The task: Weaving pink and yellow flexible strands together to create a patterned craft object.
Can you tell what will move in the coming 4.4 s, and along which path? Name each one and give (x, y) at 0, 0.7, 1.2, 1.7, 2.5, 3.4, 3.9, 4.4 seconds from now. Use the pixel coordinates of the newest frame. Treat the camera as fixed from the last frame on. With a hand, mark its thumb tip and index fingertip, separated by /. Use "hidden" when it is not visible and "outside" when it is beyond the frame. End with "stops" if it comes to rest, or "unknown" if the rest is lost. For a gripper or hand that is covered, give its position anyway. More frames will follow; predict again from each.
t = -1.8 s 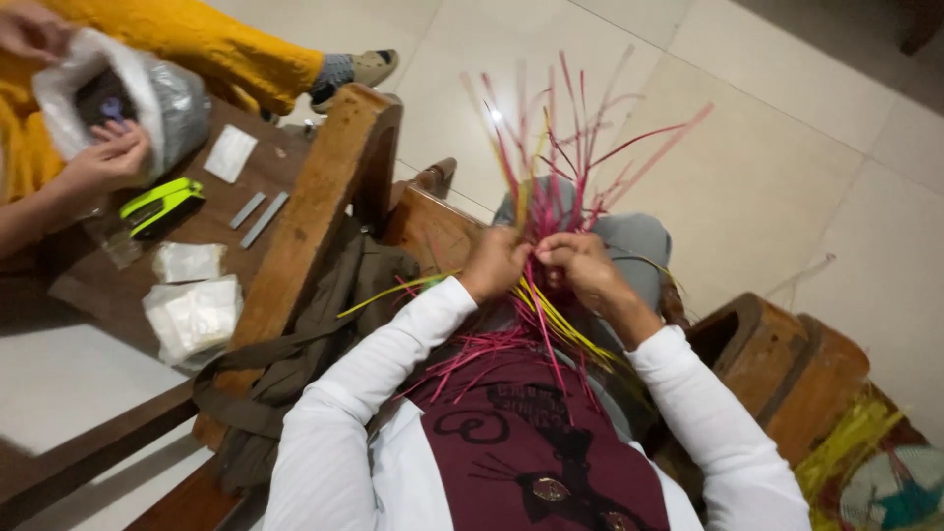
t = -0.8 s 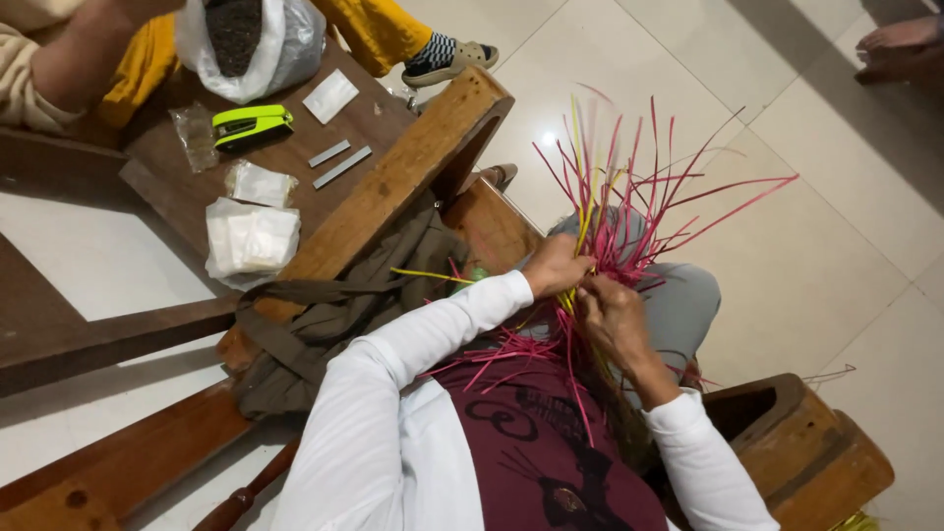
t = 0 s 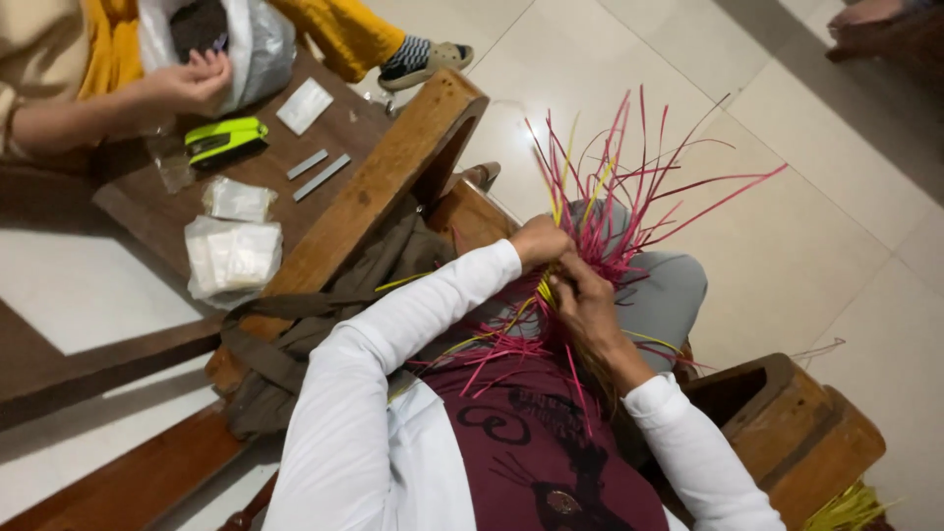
left hand: (583, 259)/(565, 252) (571, 245)/(564, 246) (570, 244)/(563, 252) (566, 227)/(565, 230) (588, 240)/(582, 239) (566, 241)/(554, 245) (568, 264)/(565, 261) (571, 264)/(564, 262)
right hand: (552, 276)/(555, 259) (667, 250)/(657, 255) (577, 271)/(581, 254) (582, 270)/(584, 268) (576, 272)/(579, 264) (574, 273)/(577, 269) (577, 270)/(578, 270) (581, 265)/(581, 269)

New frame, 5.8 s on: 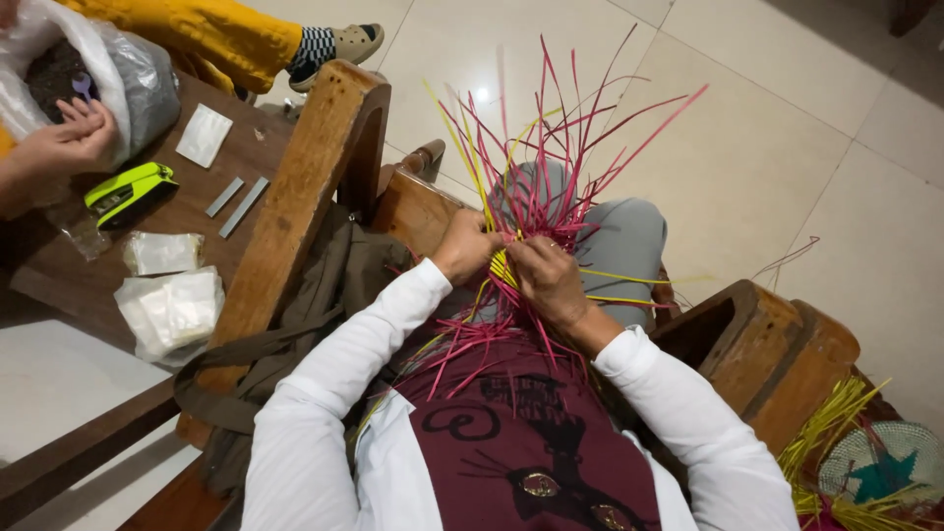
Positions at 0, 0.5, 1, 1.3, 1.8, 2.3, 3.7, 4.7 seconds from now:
left hand: (505, 237)/(506, 240) (513, 236)/(513, 238) (514, 233)/(513, 238) (507, 229)/(507, 231) (509, 226)/(498, 232) (501, 233)/(503, 243) (518, 245)/(522, 253) (495, 260)/(503, 256)
right hand: (516, 253)/(505, 248) (528, 223)/(529, 215) (543, 209)/(544, 200) (525, 268)/(525, 250) (525, 261)/(520, 236) (517, 256)/(519, 224) (522, 275)/(523, 267) (505, 255)/(494, 242)

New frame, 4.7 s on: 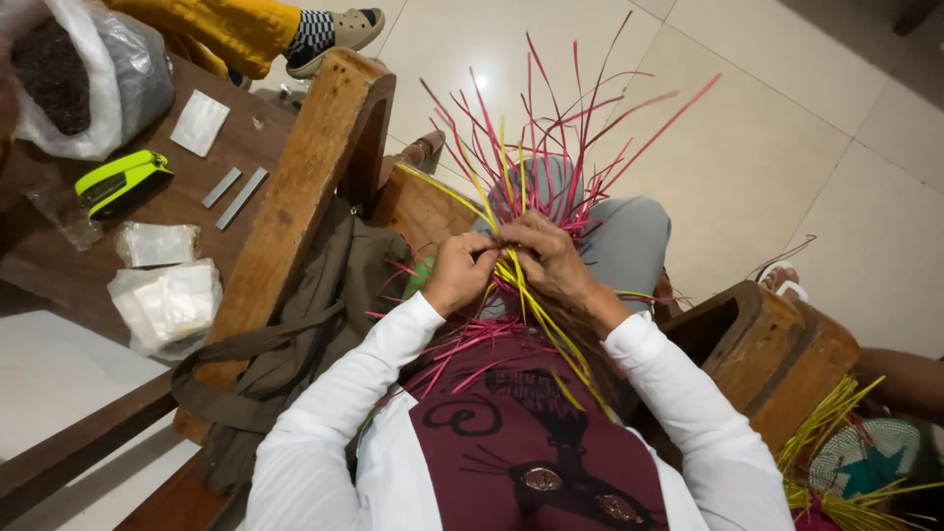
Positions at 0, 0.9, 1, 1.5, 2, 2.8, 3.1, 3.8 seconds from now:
pink and yellow woven strand piece: (516, 258) (518, 256) (516, 256) (510, 253) (515, 256) (523, 255) (524, 250) (538, 271)
left hand: (496, 254)/(504, 250) (493, 247)/(505, 249) (496, 249)/(505, 250) (501, 245)/(506, 233) (495, 243)/(504, 241) (510, 241)/(509, 241) (489, 189)/(488, 194) (522, 247)/(514, 246)
right hand: (507, 250)/(496, 237) (510, 253)/(502, 251) (510, 243)/(503, 243) (509, 241)/(507, 232) (513, 254)/(512, 250) (513, 284)/(518, 277) (510, 286)/(519, 280) (558, 320)/(557, 306)

